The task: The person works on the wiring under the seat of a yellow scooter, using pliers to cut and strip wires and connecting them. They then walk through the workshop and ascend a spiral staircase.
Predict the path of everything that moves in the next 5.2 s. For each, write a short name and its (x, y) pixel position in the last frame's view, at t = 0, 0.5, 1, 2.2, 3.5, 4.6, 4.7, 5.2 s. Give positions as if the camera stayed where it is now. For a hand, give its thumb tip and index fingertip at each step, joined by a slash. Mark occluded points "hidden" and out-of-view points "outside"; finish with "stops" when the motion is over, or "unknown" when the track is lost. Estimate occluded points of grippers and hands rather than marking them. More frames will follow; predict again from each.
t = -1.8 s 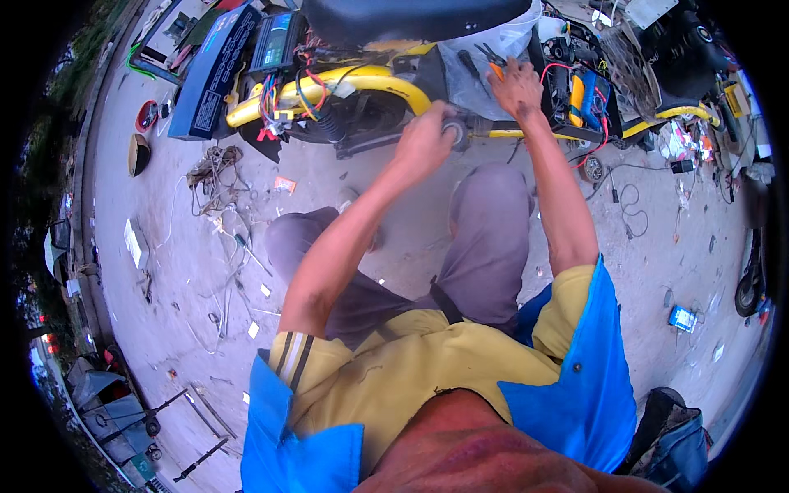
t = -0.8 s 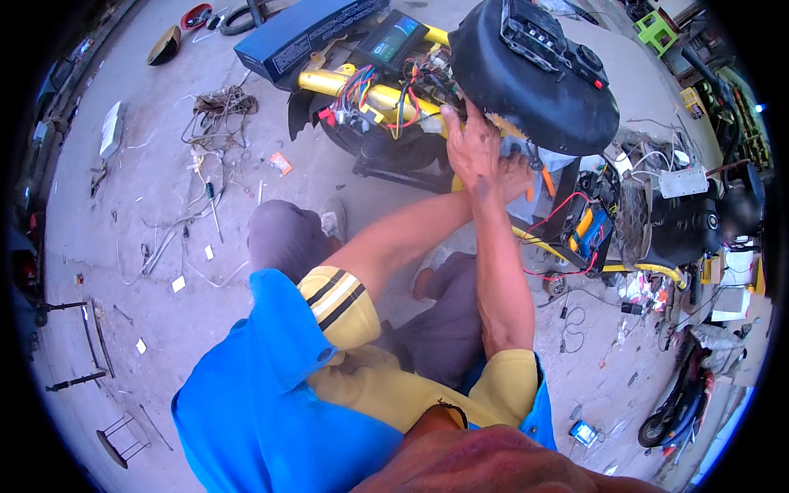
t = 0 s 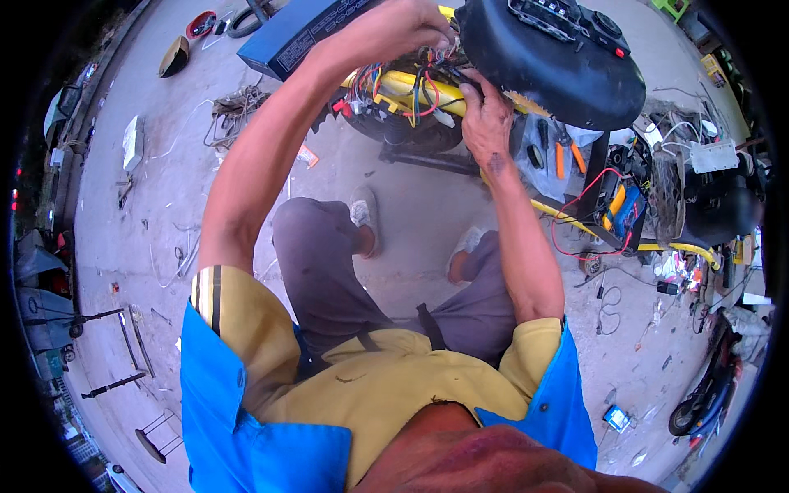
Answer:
left hand: (429, 49)/(445, 37) (445, 54)/(449, 48) (441, 46)/(448, 37) (416, 52)/(415, 45) (408, 61)/(409, 59) (404, 46)/(405, 41) (403, 45)/(404, 38) (423, 47)/(419, 42)
right hand: (464, 85)/(463, 73) (472, 77)/(476, 67) (455, 60)/(468, 56) (456, 57)/(476, 48) (446, 81)/(447, 69) (432, 56)/(435, 56) stops

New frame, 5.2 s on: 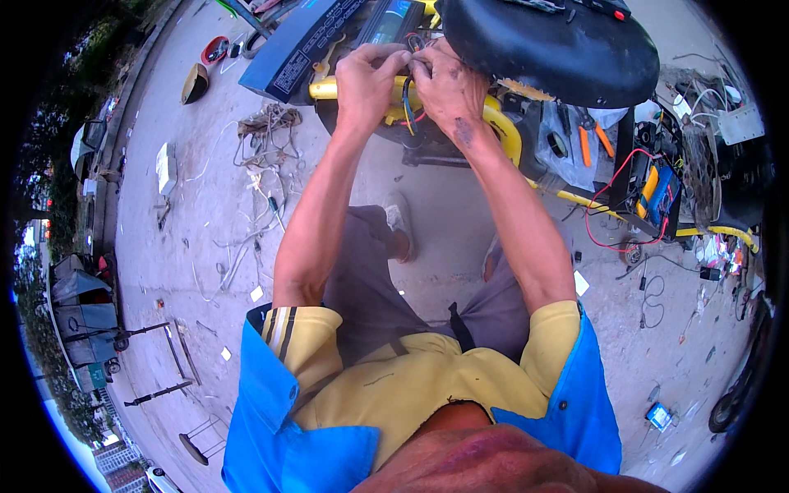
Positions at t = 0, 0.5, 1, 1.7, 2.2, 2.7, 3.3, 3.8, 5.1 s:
black electrical tape roll: (556, 144) (556, 144) (556, 144) (556, 141) (555, 138) (526, 219) (414, 256) (377, 291) (377, 309)
multicolored wire bundle: (408, 84) (408, 86) (408, 85) (419, 85) (410, 92) (402, 119) stops
left hand: (403, 55)/(400, 51) (401, 60)/(395, 52) (395, 62)/(398, 54) (416, 58)/(415, 54) (396, 61)/(396, 51) (388, 270)/(388, 262) (360, 295)/(358, 284) (354, 342)/(342, 304) (337, 372)/(330, 374)
right hand: (416, 62)/(418, 60) (416, 64)/(420, 64) (418, 66)/(420, 64) (560, 138)/(558, 129) (551, 155)/(555, 140) (507, 242)/(512, 228) (388, 292)/(392, 274) (352, 318)/(358, 312) (358, 365)/(364, 348)

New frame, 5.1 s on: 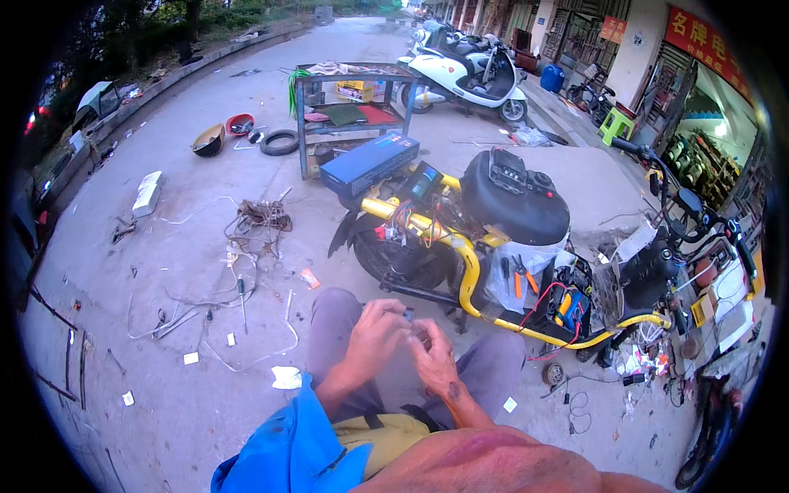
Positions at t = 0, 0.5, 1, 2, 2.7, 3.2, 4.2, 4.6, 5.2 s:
black electrical tape roll: (408, 318) (411, 316) (421, 280) (446, 238) (483, 279) (505, 275) (516, 255) stops
multicolored wire bundle: (434, 224) (434, 224) (434, 224) (434, 224) (434, 224) (434, 224) (435, 201) stops
left hand: (402, 330)/(405, 323) (408, 322)/(407, 316) (417, 288)/(415, 285) (446, 278)/(428, 223) (465, 293)/(474, 280) (494, 280)/(503, 271) (439, 183)/(437, 172) stops
right hand: (407, 338)/(413, 326) (418, 325)/(425, 315) (433, 290)/(438, 282) (441, 261)/(446, 249) (480, 289)/(487, 278) (517, 269)/(512, 271) (454, 200)/(453, 199) (449, 187)/(449, 186) (446, 188)/(447, 188)

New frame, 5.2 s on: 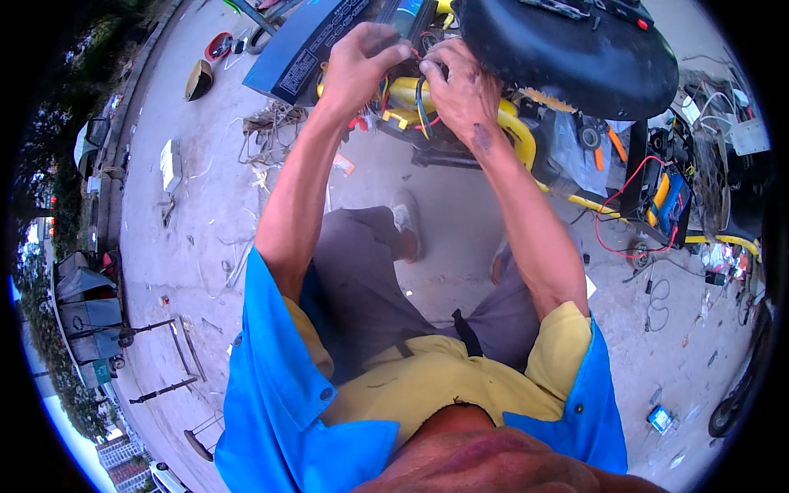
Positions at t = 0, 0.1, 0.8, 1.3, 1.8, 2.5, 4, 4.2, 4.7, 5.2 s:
left hand: (403, 50)/(396, 35) (397, 47)/(398, 39) (419, 53)/(421, 39) (419, 55)/(417, 51) (414, 56)/(424, 42) (424, 50)/(416, 70) (415, 67)/(420, 56) (412, 71)/(421, 59) (412, 53)/(405, 72) (419, 62)/(420, 56)

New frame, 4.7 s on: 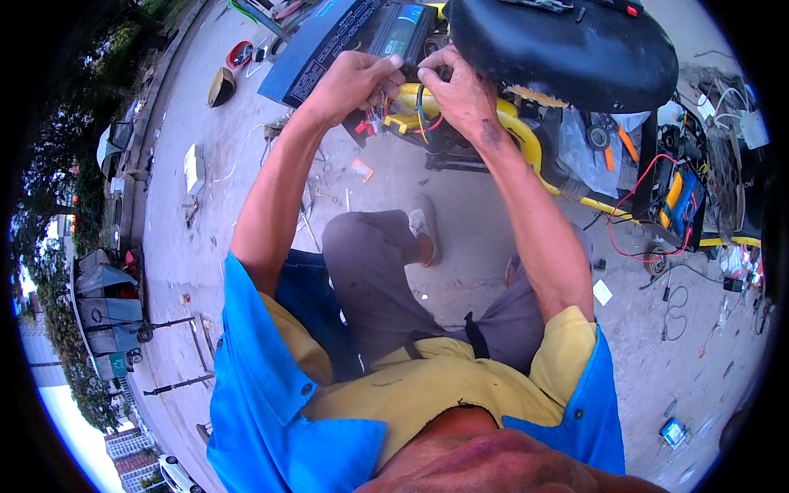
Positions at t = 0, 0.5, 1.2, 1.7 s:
left hand: (399, 62)/(395, 81) (406, 70)/(407, 65) (413, 70)/(415, 62) (416, 67)/(409, 65)

